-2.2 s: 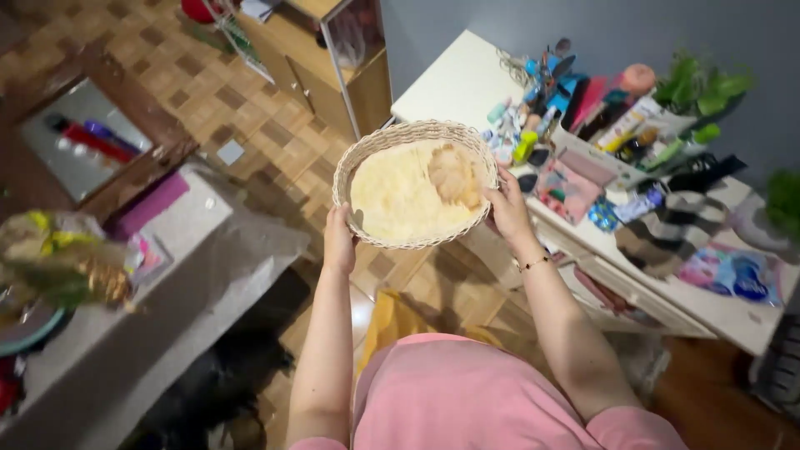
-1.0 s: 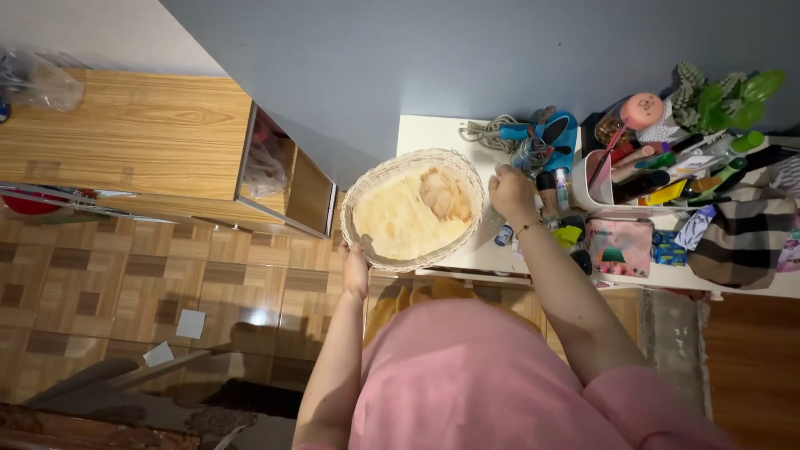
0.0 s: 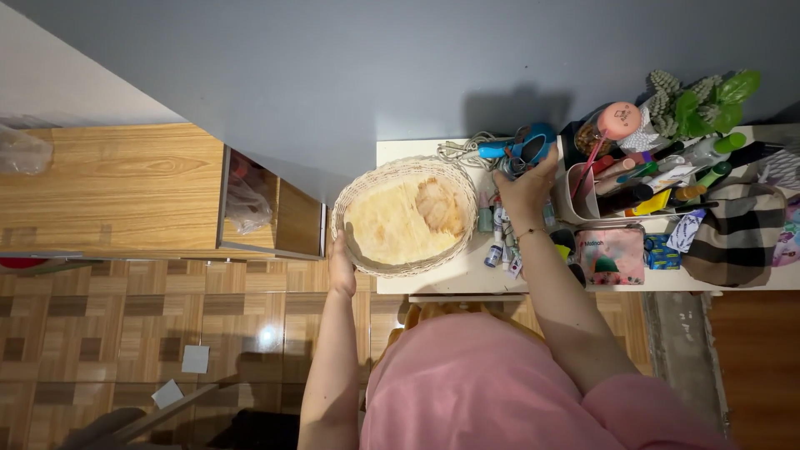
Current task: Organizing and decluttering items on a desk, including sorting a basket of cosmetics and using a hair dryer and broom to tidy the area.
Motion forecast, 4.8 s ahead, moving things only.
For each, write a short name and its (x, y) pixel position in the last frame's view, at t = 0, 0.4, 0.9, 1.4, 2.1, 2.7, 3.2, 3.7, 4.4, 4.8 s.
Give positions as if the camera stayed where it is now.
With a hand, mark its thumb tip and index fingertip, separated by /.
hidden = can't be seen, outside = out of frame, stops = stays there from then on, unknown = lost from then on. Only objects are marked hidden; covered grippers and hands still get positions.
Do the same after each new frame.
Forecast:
blue hair dryer: (525, 143) (525, 143) (530, 141) (529, 144) (526, 143) (542, 137) (529, 110) (377, 109) (291, 167) (356, 162)
cup holding scissors and grooming tools: (515, 161) (517, 157) (515, 163) (532, 157) (544, 167) (556, 167) (570, 154) (466, 156) (381, 183) (382, 182)
left hand: (338, 231)/(341, 231) (358, 201)/(338, 185) (487, 174)/(504, 135) (494, 174)/(502, 143) (489, 176)/(499, 142) (499, 142)/(506, 135) (478, 145)/(485, 112) (366, 158)/(349, 134) (324, 210)/(307, 199) (388, 220)/(372, 197)
right hand: (496, 170)/(556, 141) (494, 167)/(556, 134) (496, 171)/(558, 136) (513, 159)/(586, 119) (523, 167)/(597, 128) (532, 164)/(621, 121) (533, 156)/(640, 104) (439, 173)/(507, 93) (368, 200)/(393, 146) (406, 199)/(428, 141)

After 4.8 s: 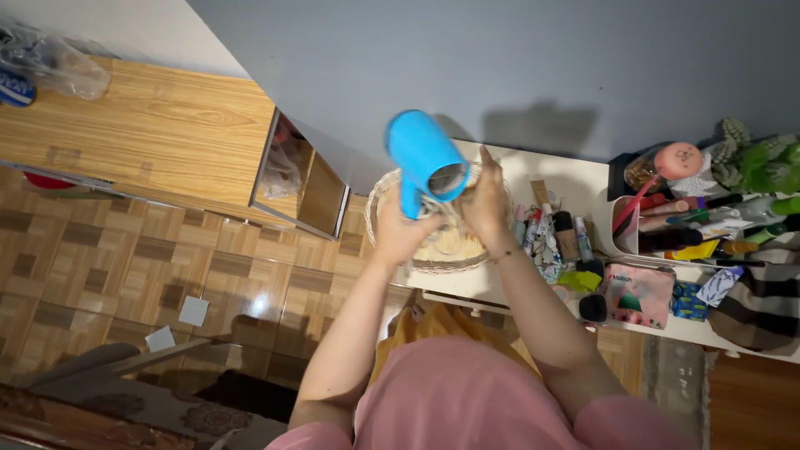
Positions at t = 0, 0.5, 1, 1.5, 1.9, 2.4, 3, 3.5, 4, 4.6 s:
blue hair dryer: (421, 153) (493, 143) (500, 143) (502, 143) (502, 142) (500, 143) (510, 145) (519, 148) (511, 149) (514, 144)
cup holding scissors and grooming tools: (429, 177) (430, 176) (430, 176) (430, 176) (430, 176) (430, 176) (458, 174) (479, 166) stops
left hand: (441, 216)/(428, 190) (506, 192)/(479, 178) (497, 191)/(462, 175) (488, 181)/(468, 175) (486, 189)/(472, 179) (467, 217)/(459, 220) (468, 199)/(440, 175) (439, 195)/(414, 168) (375, 209)/(368, 206) (374, 203)/(367, 200)
right hand: (452, 199)/(489, 147) (523, 201)/(512, 193) (497, 208)/(497, 192) (497, 202)/(492, 193) (496, 180)/(497, 177) (470, 177)/(491, 166) (471, 184)/(493, 171) (471, 190)/(499, 167) (474, 190)/(501, 174) (489, 152)/(494, 151)

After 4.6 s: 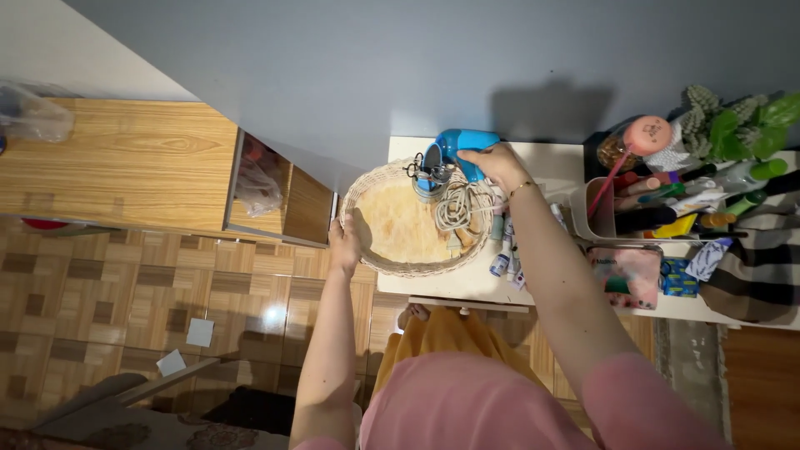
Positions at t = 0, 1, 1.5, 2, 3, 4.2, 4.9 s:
oval wicker basket: (416, 216) (419, 213) (420, 210) (422, 211) (434, 188) (426, 192) (426, 192)
blue hair dryer: (465, 148) (480, 174) (481, 174) (484, 147) stops
beige cosmetic tube: (518, 184) (518, 184) (518, 184) hidden hidden (411, 195) (392, 152)
left hand: (349, 215)/(344, 212) (360, 218)/(360, 221) (368, 219)/(331, 211) (357, 225)/(357, 223) (375, 210)/(371, 210) (423, 206)/(420, 180) (409, 158)/(406, 148)
right hand: (457, 151)/(463, 149) (446, 202)/(481, 186) (437, 211)/(475, 188) (516, 181)/(516, 160) (511, 199)/(519, 176) (418, 196)/(416, 184) (528, 225)/(550, 210)

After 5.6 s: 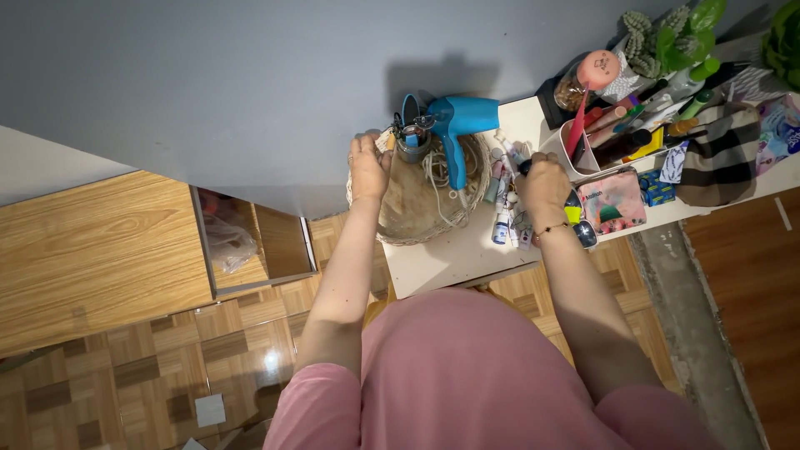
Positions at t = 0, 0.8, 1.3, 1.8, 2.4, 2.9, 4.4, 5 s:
beige cosmetic tube: (385, 143) (378, 140) (374, 139) hidden hidden hidden hidden (376, 156)
foundation bottle with black cap: (528, 169) (437, 164) (395, 160) (387, 151) stops
left hand: (388, 154)/(377, 137) (391, 146)/(396, 119) (373, 147)/(377, 126) (375, 143)/(381, 122) (374, 152)/(378, 119) (389, 124)/(394, 113) (378, 173)/(375, 163) (395, 163)/(396, 160)
right hand: (520, 177)/(534, 163) (430, 175)/(439, 148) (393, 169)/(395, 146) (386, 161)/(387, 137) (427, 160)/(431, 139) (529, 138)/(531, 125) (457, 170)/(457, 164) (411, 181)/(412, 167)

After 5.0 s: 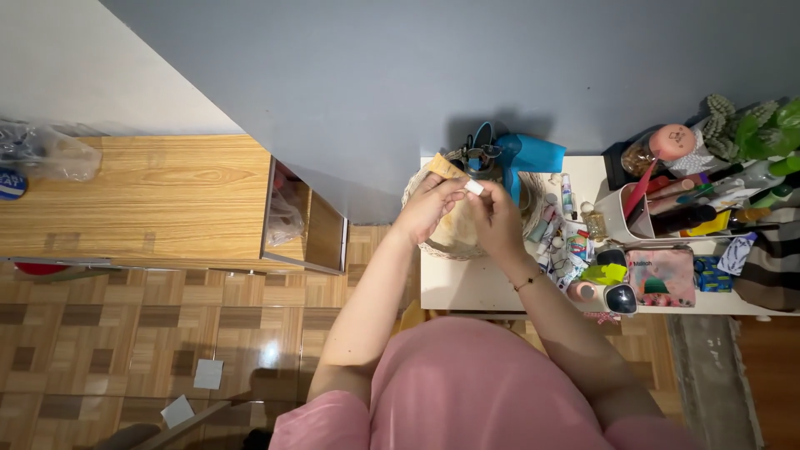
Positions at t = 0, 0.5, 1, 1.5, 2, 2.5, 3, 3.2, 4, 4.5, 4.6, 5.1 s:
small white tube cap: (474, 188) (477, 188) (456, 189) hidden hidden hidden hidden hidden hidden hidden hidden hidden
slim white spray bottle: (566, 194) (566, 194) (566, 194) (566, 194) (566, 194) (566, 194) (568, 186) (568, 186) (445, 182) stops
left hand: (459, 179)/(459, 178) (463, 166)/(468, 171) (450, 172)/(460, 165) (437, 174)/(438, 162) (440, 178)/(441, 163) (438, 177)/(435, 149) (429, 186)/(408, 158) (424, 194)/(399, 176) (420, 204)/(398, 180) stops
right hand: (469, 197)/(474, 185) (468, 196)/(477, 183) (461, 192)/(449, 203) (445, 192)/(454, 189) (450, 177)/(451, 177) (458, 198)/(464, 194) (562, 190)/(575, 193) (559, 197)/(579, 190) (438, 188)/(446, 180) (434, 184)/(447, 178) stops

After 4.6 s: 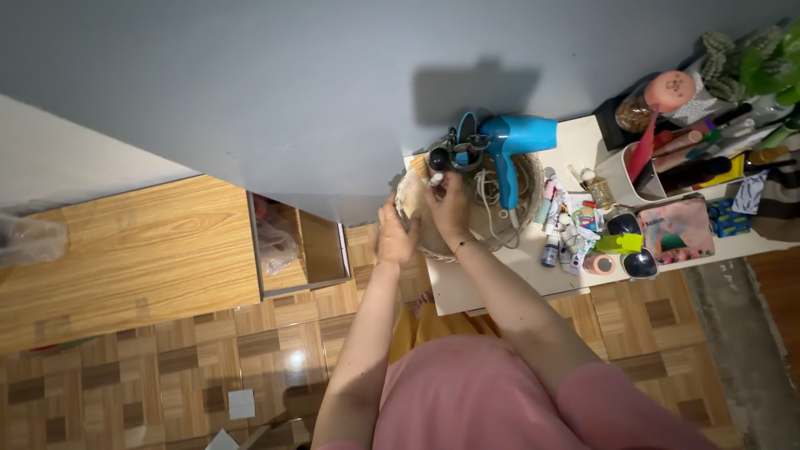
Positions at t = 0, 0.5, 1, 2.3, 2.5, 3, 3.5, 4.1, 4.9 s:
mint green bottle with pink cap: (544, 205) (544, 205) hidden (570, 179) (578, 164) (448, 202) (441, 184) stops
left hand: (419, 216)/(392, 191) (418, 214)/(391, 191) (462, 215)/(461, 196) (488, 229)/(487, 212) (444, 199)/(435, 185) (422, 185)/(419, 166) (426, 189)/(420, 166) (427, 181)/(416, 161) (490, 231)/(486, 210)
right hand: (427, 186)/(441, 174) (424, 190)/(441, 175) (509, 190)/(516, 184) (560, 180)/(573, 173) (601, 172)/(586, 163) (438, 211)/(448, 201) (437, 194)/(442, 177) (440, 184)/(445, 177) (561, 209)/(545, 206)

